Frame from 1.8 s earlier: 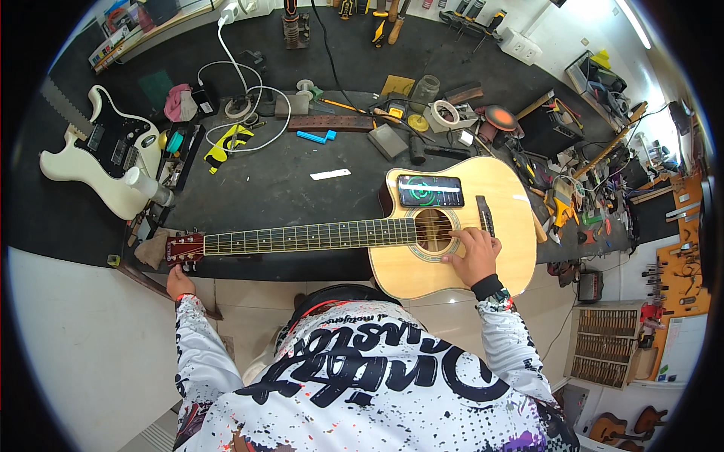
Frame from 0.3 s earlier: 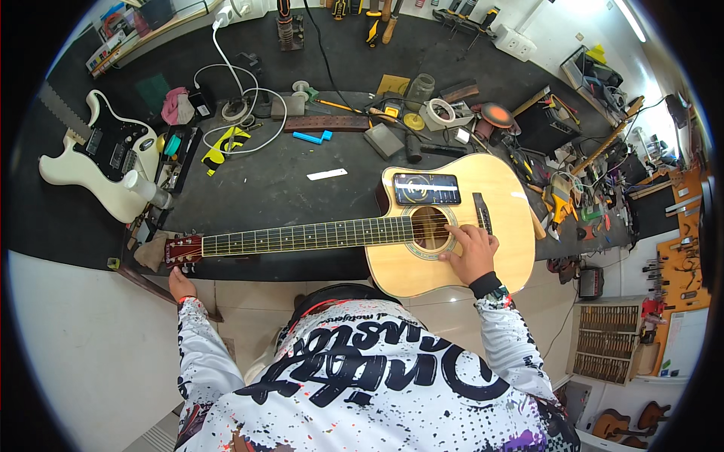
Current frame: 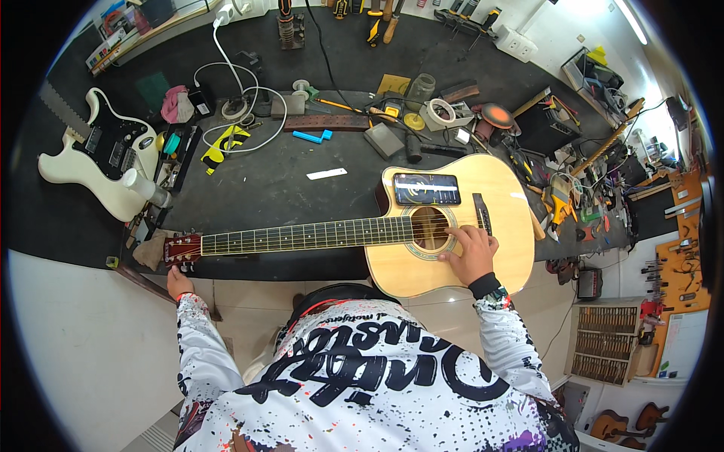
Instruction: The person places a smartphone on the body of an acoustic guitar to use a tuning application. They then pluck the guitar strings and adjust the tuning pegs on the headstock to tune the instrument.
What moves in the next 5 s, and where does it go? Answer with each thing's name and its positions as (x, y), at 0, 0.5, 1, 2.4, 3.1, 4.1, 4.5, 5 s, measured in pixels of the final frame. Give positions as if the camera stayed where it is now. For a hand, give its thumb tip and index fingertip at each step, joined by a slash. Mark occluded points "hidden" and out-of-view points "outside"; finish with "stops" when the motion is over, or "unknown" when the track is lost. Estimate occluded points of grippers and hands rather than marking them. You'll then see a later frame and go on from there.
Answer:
left hand: (172, 264)/(174, 268) (172, 263)/(175, 268) (172, 263)/(175, 265) (170, 269)/(175, 271) (172, 265)/(173, 269) (185, 237)/(175, 233) (178, 236)/(169, 230) (175, 236)/(180, 236)

